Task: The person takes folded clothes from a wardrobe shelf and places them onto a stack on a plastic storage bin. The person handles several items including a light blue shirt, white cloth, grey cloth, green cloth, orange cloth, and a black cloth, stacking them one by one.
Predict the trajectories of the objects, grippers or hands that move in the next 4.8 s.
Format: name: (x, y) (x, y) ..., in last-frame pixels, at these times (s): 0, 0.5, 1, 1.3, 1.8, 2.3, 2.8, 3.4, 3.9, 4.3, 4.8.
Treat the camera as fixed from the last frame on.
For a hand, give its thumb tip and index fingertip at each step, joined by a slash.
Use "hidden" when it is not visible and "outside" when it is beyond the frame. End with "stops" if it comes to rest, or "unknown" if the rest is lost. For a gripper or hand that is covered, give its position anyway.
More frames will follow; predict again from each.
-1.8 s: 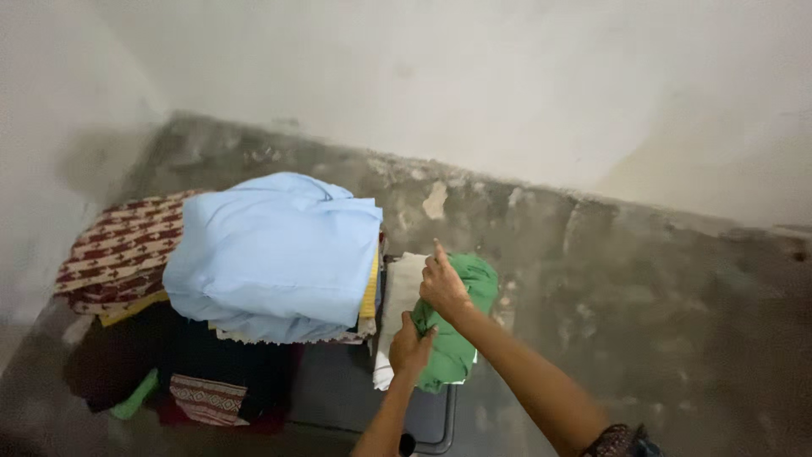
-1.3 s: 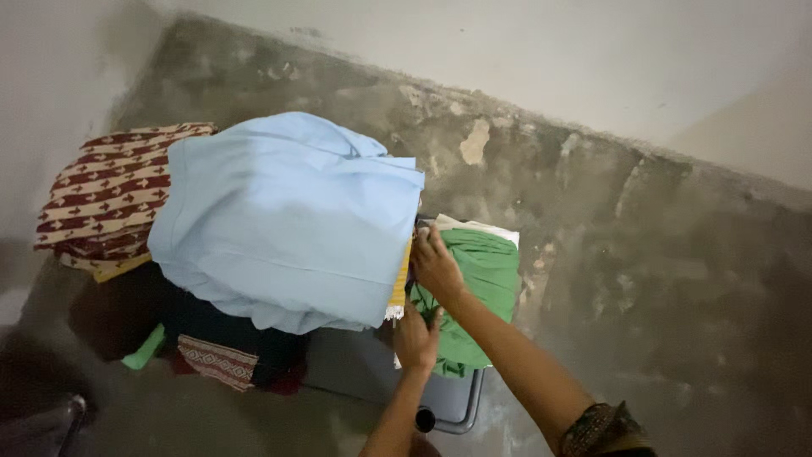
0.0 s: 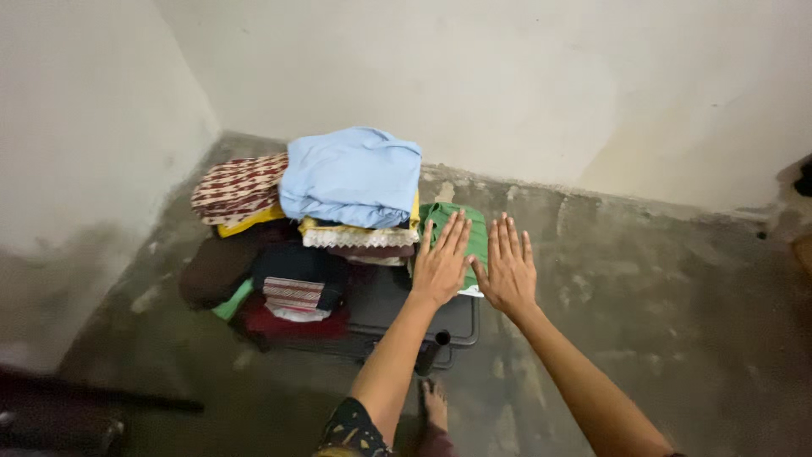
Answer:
left hand: (472, 256)/(468, 219) (470, 330)/(473, 286) outside/(442, 425) outside outside outside unknown
right hand: (474, 257)/(497, 222) (478, 324)/(485, 285) outside/(485, 428) outside/(411, 456) outside outside outside outside outside outside outside

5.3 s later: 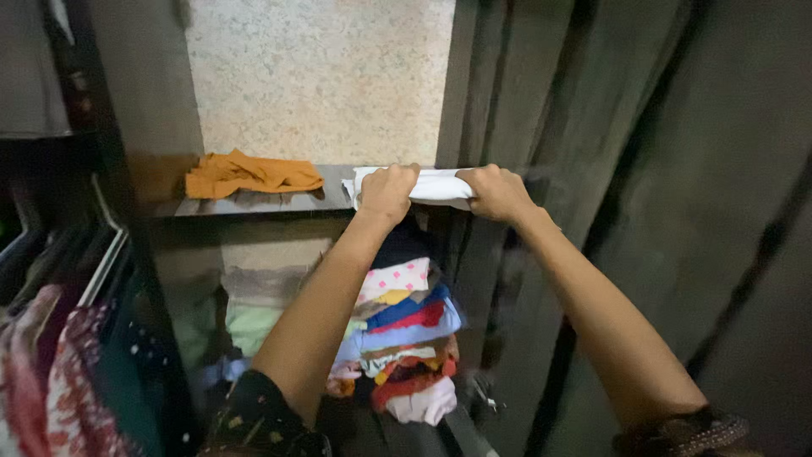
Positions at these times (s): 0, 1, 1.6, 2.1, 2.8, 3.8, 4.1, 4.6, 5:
white cloth: (429, 187) outside outside hidden outside outside outside outside outside
left hand: (399, 192)/(411, 175) (562, 366)/(590, 346) outside outside outside outside outside outside outside
right hand: (471, 199)/(457, 184) (704, 428)/(668, 384) outside unknown

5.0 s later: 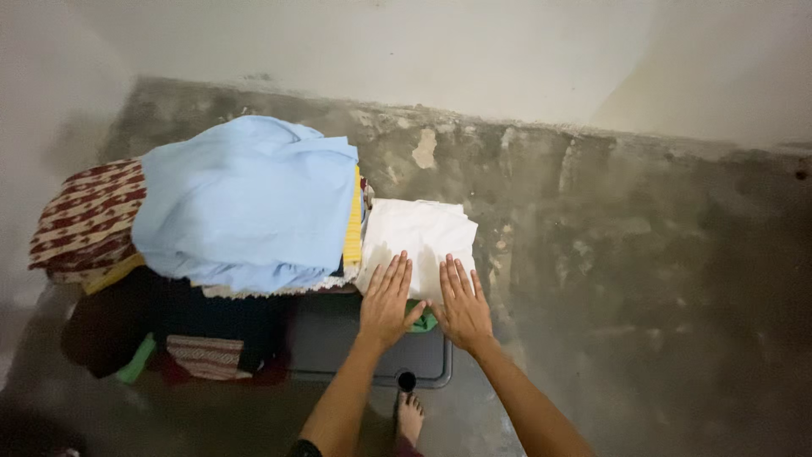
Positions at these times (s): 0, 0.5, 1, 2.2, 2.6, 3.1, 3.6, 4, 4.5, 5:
left hand: (427, 302)/(407, 259) (442, 319)/(425, 265) (439, 382)/(418, 307) unknown
right hand: (428, 301)/(444, 263) (446, 314)/(471, 268) (450, 373)/(492, 304) unknown

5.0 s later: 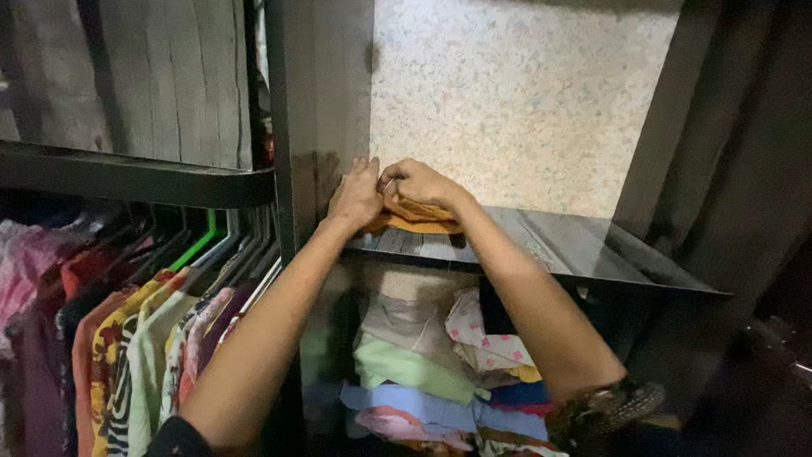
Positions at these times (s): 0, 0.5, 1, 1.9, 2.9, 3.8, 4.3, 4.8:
orange cloth: (406, 216) (393, 217) (387, 227) outside hidden hidden hidden hidden
left hand: (378, 186)/(375, 160) (406, 231)/(391, 229) (402, 280)/(392, 227) (436, 306)/(455, 293) outside unknown
right hand: (392, 191)/(381, 186) (418, 226)/(410, 214) (414, 232)/(431, 221) (564, 338)/(535, 305) unknown

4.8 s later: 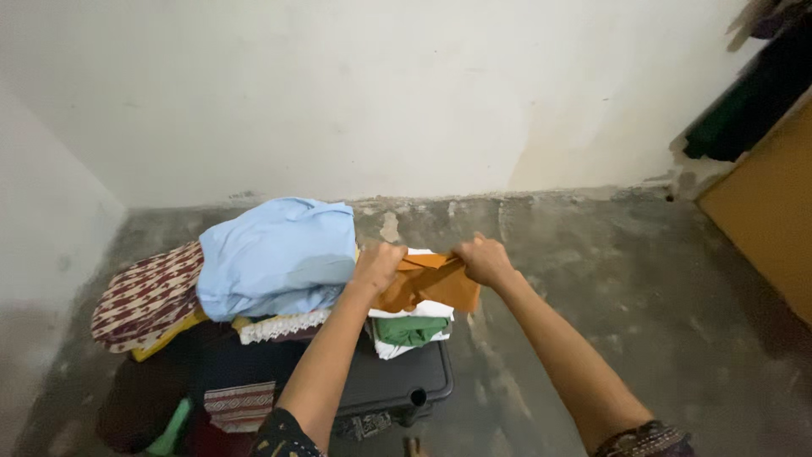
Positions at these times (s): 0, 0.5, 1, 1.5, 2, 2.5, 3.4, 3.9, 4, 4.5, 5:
orange cloth: (425, 282) (423, 257) (422, 275) stops
left hand: (393, 270)/(402, 257) (388, 271)/(393, 262) (401, 328)/(404, 309) (430, 350)/(416, 317) (445, 331)/(442, 293) (460, 348)/(474, 301) outside/(469, 452) outside outside outside unknown
right hand: (468, 261)/(454, 256) (451, 268)/(444, 265) (451, 325)/(438, 312) (447, 348)/(449, 319) (447, 333)/(456, 299) (455, 364)/(459, 309) outside/(490, 432) outside outside outside outside

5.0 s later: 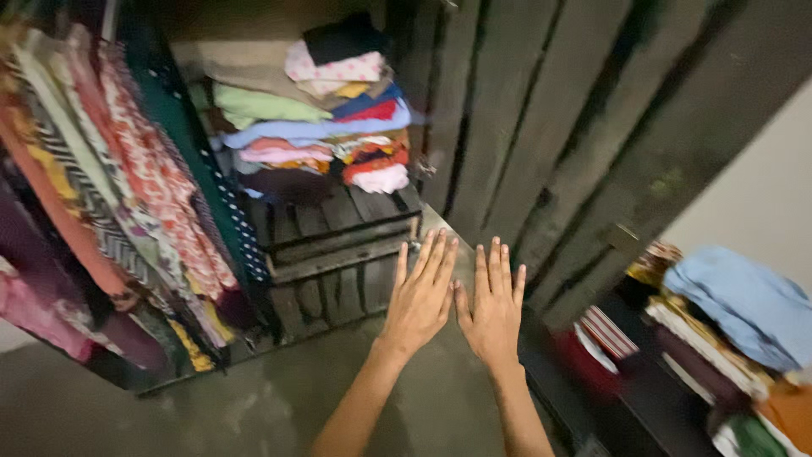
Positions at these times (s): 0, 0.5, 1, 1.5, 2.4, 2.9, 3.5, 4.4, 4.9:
black cloth: (343, 38) (343, 38) (343, 38) (343, 38) (343, 38) (338, 55) (327, 59) (315, 60) (318, 71)
left hand: (450, 282)/(451, 239) (377, 206)/(378, 161) (370, 179)/(364, 135) (378, 161)/(372, 122) (375, 129)/(367, 102) (380, 104)/(372, 81) (377, 102)/(369, 83) (379, 109)/(355, 93) (378, 136)/(392, 130)
right hand: (459, 283)/(483, 247) (394, 204)/(407, 161) (385, 177)/(384, 133) (394, 159)/(391, 123) (390, 112)/(383, 90) (390, 92)/(388, 87) (393, 96)/(389, 81) (405, 104)/(399, 90) (404, 138)/(398, 130)

